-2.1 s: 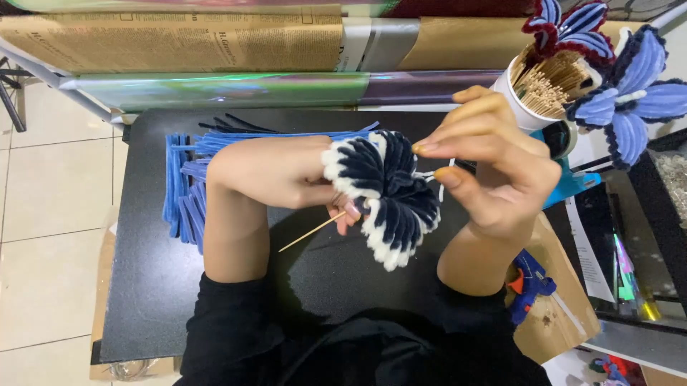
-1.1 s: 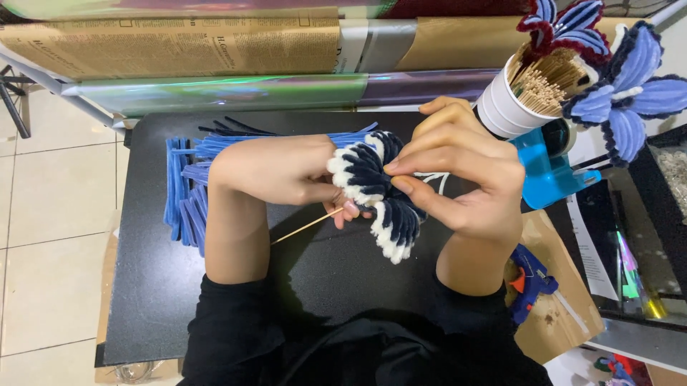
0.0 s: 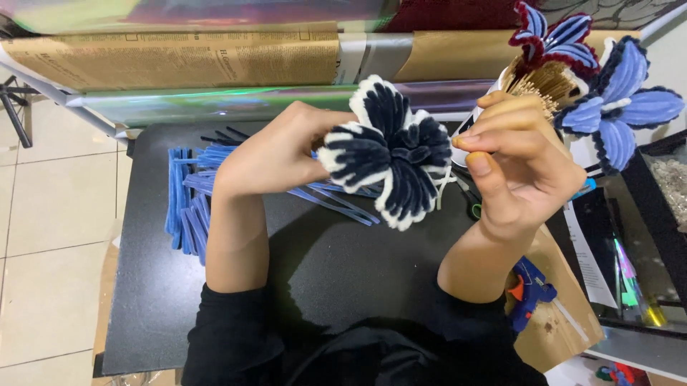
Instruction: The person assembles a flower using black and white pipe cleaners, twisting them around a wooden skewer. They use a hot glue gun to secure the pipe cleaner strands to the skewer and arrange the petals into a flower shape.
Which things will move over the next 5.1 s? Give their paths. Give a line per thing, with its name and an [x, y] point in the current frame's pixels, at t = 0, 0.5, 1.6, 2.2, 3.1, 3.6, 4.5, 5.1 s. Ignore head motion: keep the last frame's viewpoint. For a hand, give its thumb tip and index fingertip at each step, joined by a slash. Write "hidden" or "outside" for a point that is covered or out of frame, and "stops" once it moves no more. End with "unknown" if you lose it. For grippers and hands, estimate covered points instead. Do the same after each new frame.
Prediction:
black and white pipe cleaner flower on a skewer: [389, 153] [395, 144] [397, 139] [364, 114] [169, 73] [61, 203] [200, 185] [252, 137]
bundle of long blue pipe cleaners: [301, 180] [301, 180] [301, 180] [301, 180] [301, 180] [271, 176] [264, 166] [264, 166]
single black pipe cleaner: hidden hidden hidden hidden hidden hidden [263, 124] [345, 76]
left hand: [367, 163]/[366, 160] [364, 147]/[363, 142] [369, 145]/[349, 142] [348, 81]/[347, 92] [201, 100]/[226, 67] [71, 232]/[89, 223] [185, 207]/[215, 190] [242, 153]/[249, 165]
right hand: [472, 153]/[467, 143] [420, 165]/[443, 149] [436, 136]/[432, 121] [471, 87]/[471, 64] [341, 123]/[320, 120] [297, 192]/[291, 170] [267, 134]/[267, 132] [338, 53]/[336, 58]

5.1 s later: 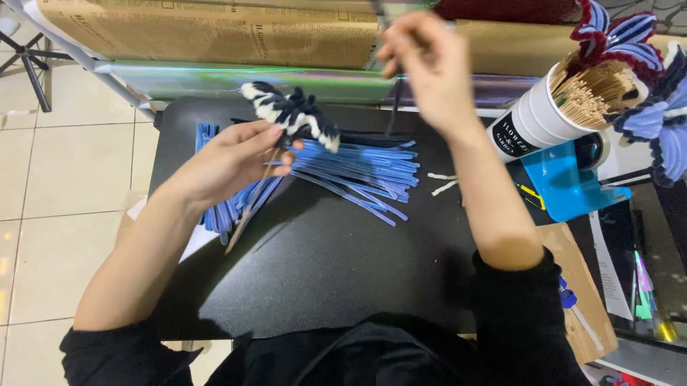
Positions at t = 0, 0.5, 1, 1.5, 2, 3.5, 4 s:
black and white pipe cleaner flower on a skewer: [291, 116] [334, 124] [347, 119] [358, 125] [367, 132] [365, 120] [327, 116]
single black pipe cleaner: [393, 59] [419, 191] [369, 166] [379, 167] [382, 168] [421, 248] [430, 277]
left hand: [279, 132]/[286, 145] [316, 164]/[339, 154] [340, 156]/[352, 154] [349, 143]/[364, 154] [351, 142]/[369, 165] [358, 141]/[362, 153] [327, 142]/[328, 149]
right hand: [389, 35]/[386, 40] [434, 191]/[432, 182] [387, 180]/[380, 177] [390, 174]/[388, 172] [395, 175]/[391, 175] [435, 249]/[427, 246] [523, 321]/[552, 319]

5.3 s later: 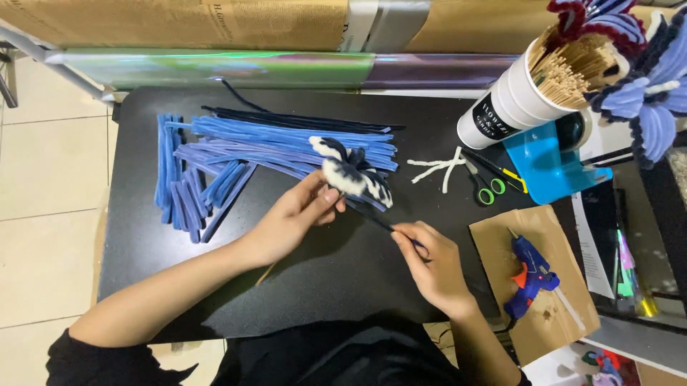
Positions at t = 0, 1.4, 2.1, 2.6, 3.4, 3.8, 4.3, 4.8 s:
black and white pipe cleaner flower on a skewer: [351, 172] [374, 187] [374, 191] [305, 148] [234, 156] [262, 126] [367, 108] [298, 85]
single black pipe cleaner: [395, 231] [413, 248] [415, 247] [404, 243] [366, 191] stops
long twisted white pipe cleaner: [434, 166] [434, 166] [434, 166] [434, 166] [434, 166] [440, 140] [394, 183] [342, 155]
short white pipe cleaner piece: [449, 172] [449, 172] [449, 172] [449, 172] [449, 172] [445, 152] [426, 193] [426, 193]
left hand: [334, 189]/[348, 183] [357, 196]/[363, 211] [358, 194]/[359, 222] [290, 154]/[285, 191] [228, 174]/[233, 203] [316, 181]/[304, 204] [402, 169]/[388, 149] [335, 136]/[340, 119]
right hand: [395, 235]/[392, 235] [392, 227]/[386, 224] [391, 229]/[388, 227] [399, 251]/[390, 248] [438, 170]/[439, 162] [441, 150]/[447, 146] [400, 187]/[405, 177] [492, 168]/[494, 179]

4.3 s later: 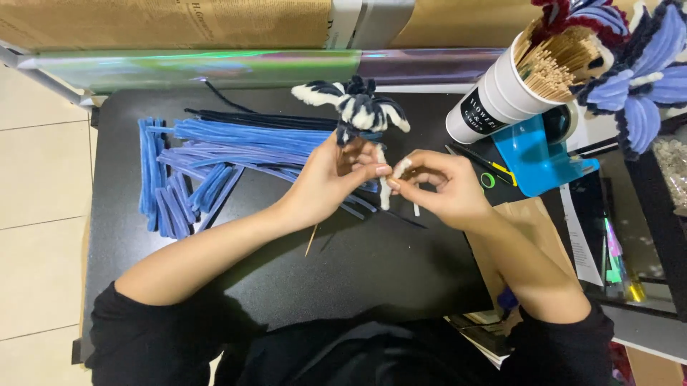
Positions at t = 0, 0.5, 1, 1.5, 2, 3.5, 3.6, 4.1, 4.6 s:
black and white pipe cleaner flower on a skewer: [354, 107] [283, 86] [280, 82] [310, 91] [244, 77] [339, 106] [342, 108] [372, 139] [388, 172]
long twisted white pipe cleaner: [385, 182] [332, 155] [328, 180] [353, 191] [341, 162] [357, 146] [357, 148] [378, 170] [377, 180]
left hand: [393, 168]/[377, 148] [323, 137]/[328, 120] [321, 151]/[317, 151] [354, 161]/[336, 153] [321, 131]/[289, 139] [319, 121]/[335, 162] [322, 121]/[333, 164] [347, 147]/[345, 187] [365, 191]/[346, 216]
right hand: [391, 187]/[396, 176] [482, 164]/[484, 175] [445, 233]/[431, 172] [349, 217]/[356, 196] [371, 192]/[365, 202] [384, 170]/[375, 174] [384, 169]/[375, 175] [390, 178]/[394, 199] [379, 189]/[380, 190]

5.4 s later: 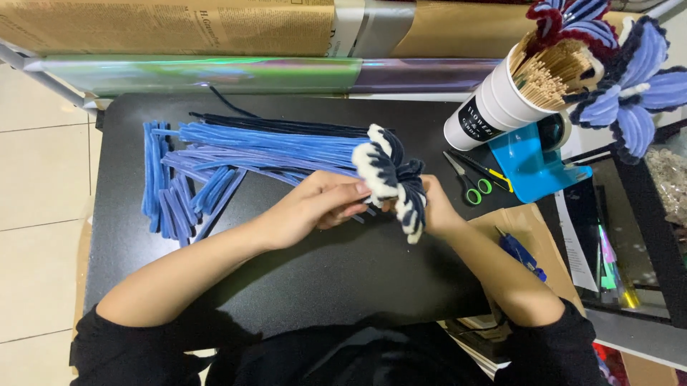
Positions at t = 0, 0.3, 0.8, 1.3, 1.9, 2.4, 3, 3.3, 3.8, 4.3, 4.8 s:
black and white pipe cleaner flower on a skewer: [392, 180] [380, 174] [366, 161] [412, 248] [396, 227] [391, 172] [401, 155] [398, 156] [408, 160] [401, 159] [396, 168]
long twisted white pipe cleaner: [376, 200] [368, 195] [396, 198] [391, 208] [397, 217] [383, 190] [393, 184] [396, 183] [399, 187] [395, 182] [390, 189]
left hand: [368, 182]/[352, 220] [355, 177]/[373, 199] [344, 170]/[368, 174] [393, 246]/[399, 256] [374, 235]/[365, 220] [377, 203]/[365, 185] [379, 177]/[378, 189] [379, 178]/[377, 191] [387, 171]/[388, 195] [385, 168]/[383, 193] [386, 164]/[352, 205]
right hand: [384, 196]/[385, 205] [387, 195]/[385, 183] [407, 202]/[405, 198] [388, 195]/[388, 191] [403, 186]/[409, 193] [410, 197]/[422, 219] [416, 215]/[414, 215] [421, 218]/[418, 205] [420, 213]/[413, 214] [410, 202]/[402, 205] [406, 203]/[399, 200]

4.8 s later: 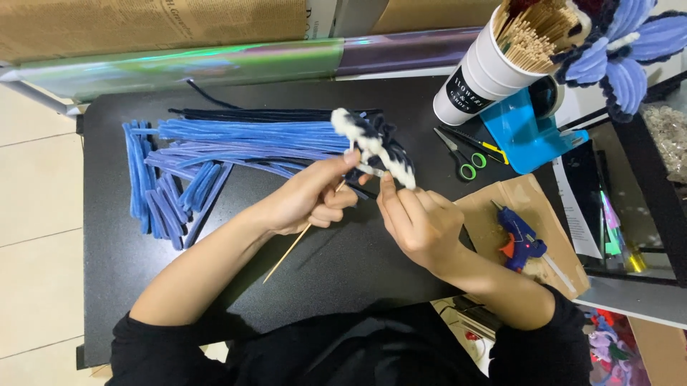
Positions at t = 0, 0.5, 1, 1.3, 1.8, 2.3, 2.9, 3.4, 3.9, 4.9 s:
black and white pipe cleaner flower on a skewer: [372, 147] [366, 142] [367, 144] [372, 184] [341, 115] [370, 139] [362, 137] [384, 171] [381, 172] [377, 155]
long twisted white pipe cleaner: [370, 169] [364, 167] [367, 162] [347, 122] [397, 100] [353, 154] [359, 165] [372, 171] [366, 185] [374, 180]
left hand: [362, 144]/[331, 189] [347, 161]/[350, 172] [342, 168]/[341, 149] [339, 185]/[354, 172] [321, 146]/[330, 134] [344, 162]/[354, 158] [328, 149]/[345, 171] [360, 175]/[365, 161] [354, 168]/[369, 173] [358, 163]/[367, 166]
right hand: [389, 183]/[383, 180] [389, 195]/[386, 190] [381, 197]/[379, 189] [373, 141]/[372, 144] [463, 151]/[454, 147] [375, 181]/[372, 186] [379, 193]/[378, 196] [383, 197]/[384, 199] [393, 208]/[395, 219] [398, 203]/[398, 197]

